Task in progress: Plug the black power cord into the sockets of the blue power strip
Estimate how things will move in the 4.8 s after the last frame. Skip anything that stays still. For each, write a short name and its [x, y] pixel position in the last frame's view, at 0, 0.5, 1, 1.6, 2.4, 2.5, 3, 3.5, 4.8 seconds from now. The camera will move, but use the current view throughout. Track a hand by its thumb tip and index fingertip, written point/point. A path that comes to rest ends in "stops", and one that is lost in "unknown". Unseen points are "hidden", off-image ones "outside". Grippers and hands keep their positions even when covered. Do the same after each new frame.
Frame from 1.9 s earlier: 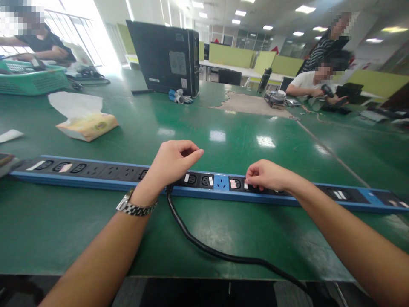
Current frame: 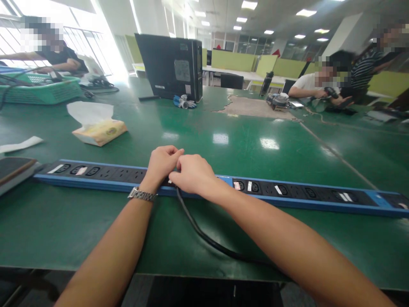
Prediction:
black power cord with plug: [178, 188] [255, 174] [229, 183] [230, 186] [272, 184] [273, 185] [273, 187] [281, 182] [328, 191]
left hand: [217, 150]/[213, 160] [223, 153]/[217, 161] [223, 154]/[218, 161] [248, 170]/[244, 171] [248, 171]/[244, 174] stops
right hand: [207, 168]/[211, 166] [289, 165]/[285, 166] [264, 175]/[264, 177] [258, 177]/[258, 175] [309, 177]/[306, 180] [307, 178]/[305, 181] [304, 181]/[303, 183] [320, 176]/[317, 175] [359, 186]/[364, 191]

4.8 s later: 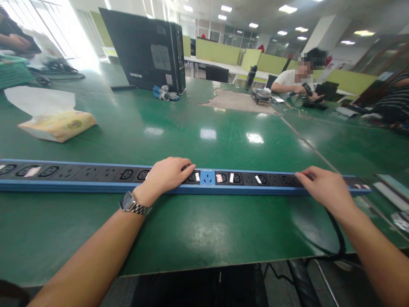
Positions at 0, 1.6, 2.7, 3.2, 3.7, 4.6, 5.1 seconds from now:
black power cord with plug: [307, 180] hidden [337, 180] [312, 173] [303, 177] [299, 179] [300, 175]

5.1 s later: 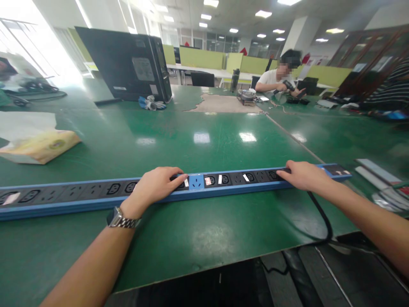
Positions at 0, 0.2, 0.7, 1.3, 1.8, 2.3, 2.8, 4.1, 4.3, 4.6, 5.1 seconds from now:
black power cord with plug: [289, 173] [290, 172] [298, 174] [244, 179] [247, 186] [239, 183] [239, 183] [244, 179] stops
right hand: [313, 170]/[324, 173] [315, 170]/[323, 173] [318, 167]/[326, 172] [268, 168]/[279, 180] [267, 169]/[276, 172] [251, 162]/[262, 172] [252, 158]/[263, 169] [269, 178]/[270, 174] stops

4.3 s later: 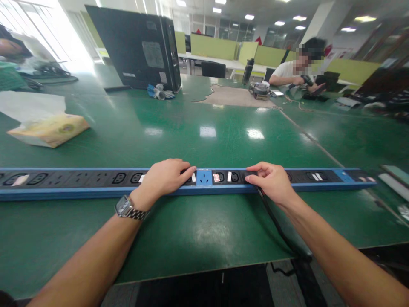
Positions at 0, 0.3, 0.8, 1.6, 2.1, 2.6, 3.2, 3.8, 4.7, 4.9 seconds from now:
black power cord with plug: [252, 176] [253, 177] [252, 176] [247, 179] [277, 159] [226, 178] [200, 179] [202, 179] [125, 158] [135, 173]
left hand: [231, 168]/[222, 176] [232, 167]/[222, 176] [232, 167]/[223, 177] [231, 167]/[222, 177] [232, 168]/[222, 177] [231, 167]/[222, 175] [230, 168]/[222, 175] [233, 181]/[246, 170] [173, 158]/[172, 150] [183, 173]/[186, 164]
right hand: [281, 176]/[282, 173] [283, 177]/[282, 174] [281, 176]/[283, 173] [283, 180]/[301, 187] [320, 156]/[322, 178] [267, 167]/[271, 193] [238, 165]/[244, 186] [247, 157]/[255, 184] [280, 157]/[283, 170] [280, 156]/[283, 170]

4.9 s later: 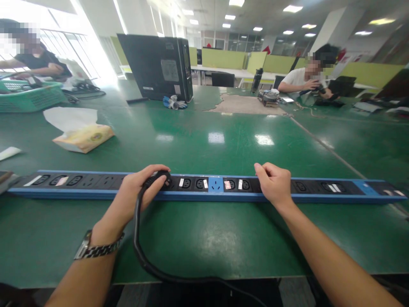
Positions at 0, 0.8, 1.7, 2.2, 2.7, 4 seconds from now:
black power cord with plug: [161, 177] [162, 182] [212, 180] [217, 182] [217, 181] [265, 183]
left hand: [200, 178]/[202, 170] [207, 189]/[207, 172] [248, 182]/[253, 171] [250, 187]/[255, 177] [246, 190]/[249, 175] [258, 195]/[249, 175]
right hand: [291, 164]/[294, 178] [291, 165]/[297, 180] [290, 166]/[296, 180] [289, 166]/[295, 180] [247, 181]/[256, 176] [300, 185]/[294, 178]

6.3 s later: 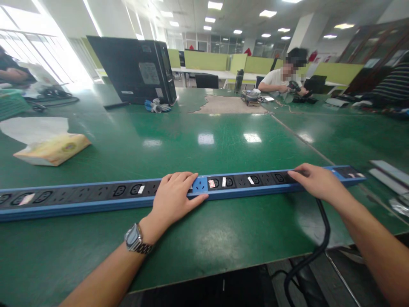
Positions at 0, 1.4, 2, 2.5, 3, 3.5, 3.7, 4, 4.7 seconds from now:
black power cord with plug: [300, 177] [248, 179] [246, 181] [242, 182] [250, 181] [194, 147] [187, 179] [194, 184] [184, 173]
left hand: [241, 193]/[234, 175] [242, 194]/[233, 175] [242, 194]/[233, 175] [247, 195]/[244, 176] [281, 184]/[285, 176] [236, 151]/[236, 136] [227, 180]/[229, 168] [233, 185]/[238, 174] [218, 178]/[223, 163]
right hand: [325, 171]/[330, 174] [283, 166]/[289, 173] [279, 168]/[284, 173] [285, 158]/[289, 170] [287, 163]/[290, 170] stops

